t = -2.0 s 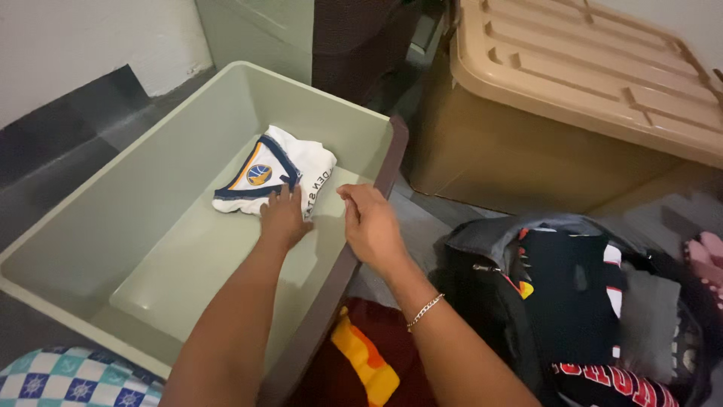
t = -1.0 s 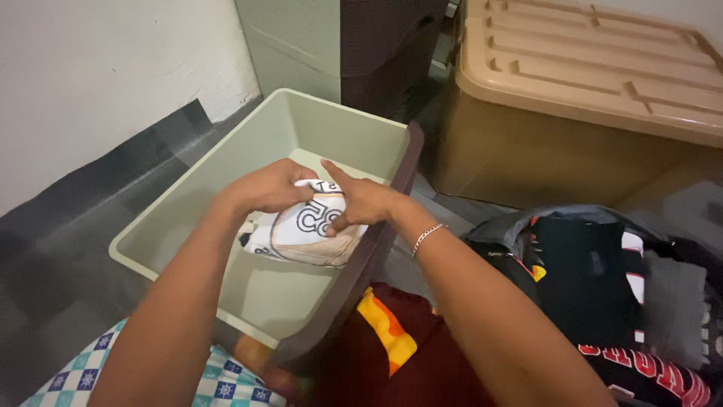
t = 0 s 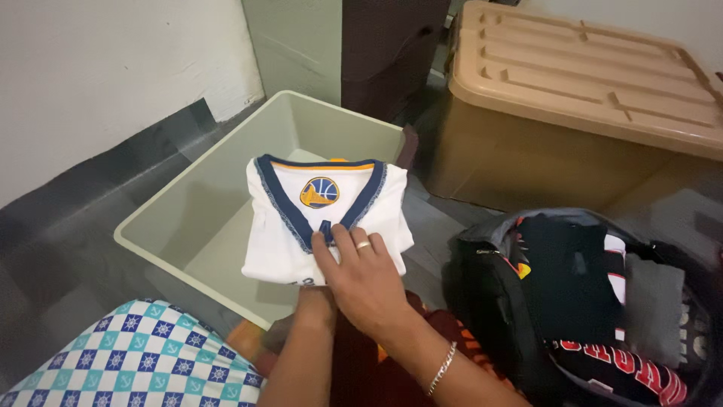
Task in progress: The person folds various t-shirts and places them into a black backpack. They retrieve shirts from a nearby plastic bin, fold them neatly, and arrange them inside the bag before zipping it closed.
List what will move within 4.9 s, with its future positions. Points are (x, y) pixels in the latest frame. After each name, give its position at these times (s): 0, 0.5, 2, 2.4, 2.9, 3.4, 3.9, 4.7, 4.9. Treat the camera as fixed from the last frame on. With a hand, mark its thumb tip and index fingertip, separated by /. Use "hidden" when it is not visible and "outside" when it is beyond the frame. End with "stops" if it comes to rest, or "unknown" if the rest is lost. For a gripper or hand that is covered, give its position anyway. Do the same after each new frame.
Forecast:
white basketball jersey: (325, 220) (324, 210) (324, 202) (345, 217) (339, 212) (353, 213) (409, 219) (584, 267) (619, 281)
left hand: (312, 221)/(335, 211) (303, 225)/(331, 212) (266, 217)/(303, 190) (319, 208)/(342, 190) (329, 200)/(339, 189) (331, 197)/(356, 187) (376, 194)/(408, 183) (511, 224)/(533, 231) (546, 244)/(558, 252)
right hand: (333, 266)/(322, 232) (328, 271)/(318, 233) (330, 244)/(322, 199) (356, 219)/(348, 202) (349, 252)/(372, 173) (355, 259)/(380, 185) (410, 257)/(425, 207) (580, 287)/(581, 261) (614, 302)/(610, 275)

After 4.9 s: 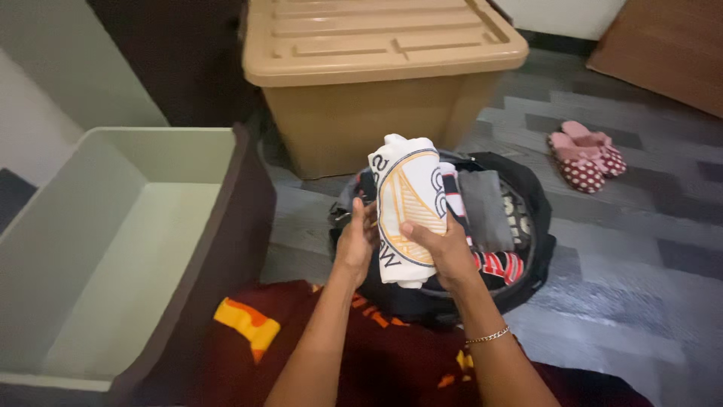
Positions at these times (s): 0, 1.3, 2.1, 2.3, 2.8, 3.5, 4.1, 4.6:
white basketball jersey: (408, 209) (464, 212) stops
black backpack: (443, 237) (443, 237) (428, 238) (426, 238) (423, 239) (424, 237) (419, 234) (425, 234)
left hand: (354, 201)/(382, 201) (487, 276)/(488, 188) (479, 270)/(477, 188) (482, 270)/(479, 190) (481, 270)/(476, 193) (492, 268)/(476, 193) (493, 265)/(478, 191) (493, 261)/(476, 189)
right hand: (404, 229)/(406, 206) (467, 228)/(470, 210) (507, 208)/(518, 197) (499, 210)/(509, 196) (511, 199)/(511, 198) (490, 192)/(497, 174) (501, 168)/(499, 168) (488, 181)/(487, 179)

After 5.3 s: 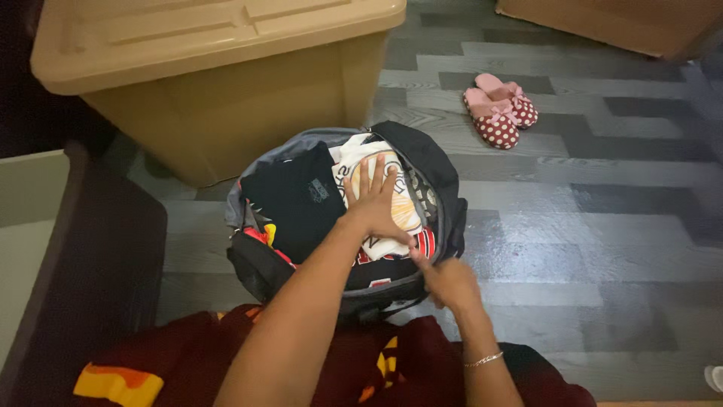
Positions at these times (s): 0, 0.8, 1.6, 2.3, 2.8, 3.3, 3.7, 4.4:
black backpack: (346, 222) (348, 223) (355, 218) (355, 218) (354, 219) (316, 219) (333, 219) (355, 217)
left hand: (407, 249)/(390, 166) (403, 250)/(388, 168) (336, 208)/(336, 204) (240, 159)/(262, 184) (238, 193)/(237, 190) (224, 159)/(189, 112) (258, 198)/(235, 153) (271, 154)/(255, 151)
right hand: (412, 252)/(431, 292) (418, 255)/(418, 282) (329, 191)/(365, 154) (312, 208)/(346, 162) (311, 208)/(345, 163) (313, 209)/(345, 165) stops

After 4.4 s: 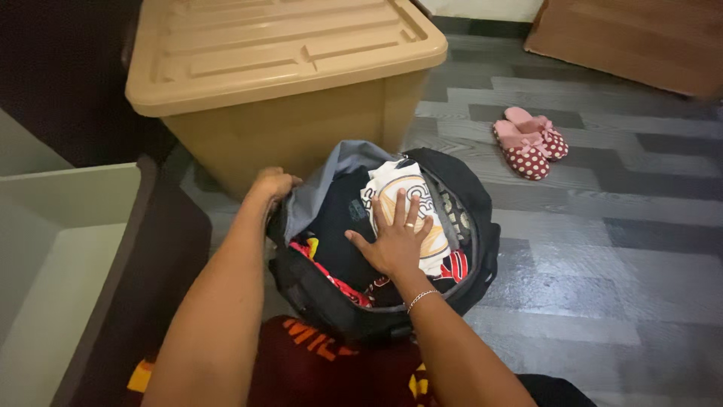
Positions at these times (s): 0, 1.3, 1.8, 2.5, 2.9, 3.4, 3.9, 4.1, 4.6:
white basketball jersey: (407, 213) (416, 262) stops
black backpack: (384, 243) (379, 245) (381, 248) (386, 243) (379, 241) (371, 233) (364, 232) (364, 237) (365, 238)
left hand: (304, 178)/(287, 174) (391, 240)/(398, 229) (382, 269)/(378, 225) (382, 270)/(391, 263) (413, 228)/(404, 204) (420, 192)/(403, 164) stops
right hand: (348, 236)/(375, 197) (436, 183)/(419, 184) (446, 191)/(438, 190) (445, 215)/(452, 216) (438, 216)/(445, 217) (434, 200)/(444, 203) (407, 154)/(401, 141) (404, 162)/(386, 146) (402, 158)/(395, 151)

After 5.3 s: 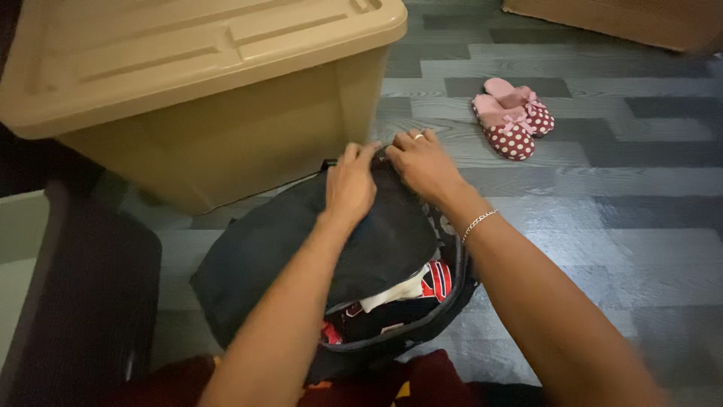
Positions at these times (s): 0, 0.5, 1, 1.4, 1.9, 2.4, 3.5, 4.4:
black backpack: (337, 262) (336, 263) (334, 258) (333, 263) (333, 257) (334, 257) (334, 256) (356, 260)
left hand: (368, 168)/(373, 151) (371, 157)/(372, 154) (366, 157)/(371, 152) (394, 189)/(413, 179) (397, 187)/(404, 185) (396, 190)/(401, 186) (431, 220)/(434, 216) (306, 274)/(293, 248)
right hand: (395, 163)/(389, 157) (402, 169)/(394, 161) (422, 193)/(418, 188) (425, 201)/(425, 196) (446, 218)/(443, 216) (453, 237)/(451, 234) (455, 248)/(458, 249) (365, 303)/(362, 299)

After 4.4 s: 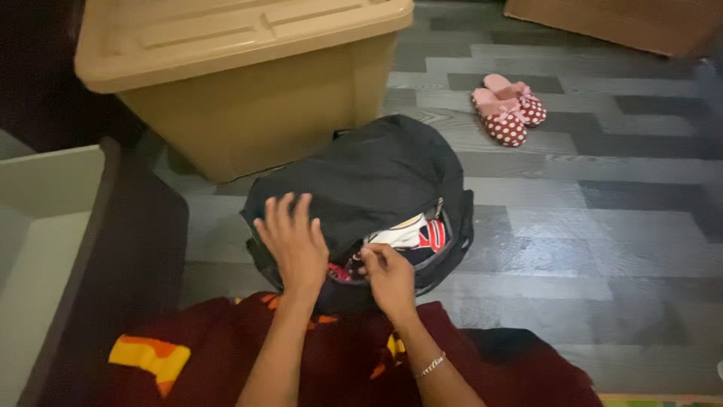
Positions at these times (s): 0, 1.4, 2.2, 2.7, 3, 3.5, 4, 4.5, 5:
black backpack: (359, 213) (365, 204) (374, 206) (375, 207) (374, 205) (368, 202) (372, 198) (366, 206) (369, 207)
left hand: (316, 221)/(306, 198) (286, 221)/(266, 212) (290, 225)/(266, 214) (334, 248)/(315, 212) (331, 253)/(315, 222) (332, 256)/(317, 228) (335, 254)/(318, 227) (334, 252)/(316, 223) (280, 204)/(273, 188)
right hand: (366, 251)/(364, 250) (343, 205)/(349, 220) (365, 246)/(381, 267) (364, 242)/(378, 263) (359, 239)/(372, 263) (274, 202)/(282, 192) (280, 193)/(283, 186) (281, 188)/(279, 185) (295, 191)/(293, 188)

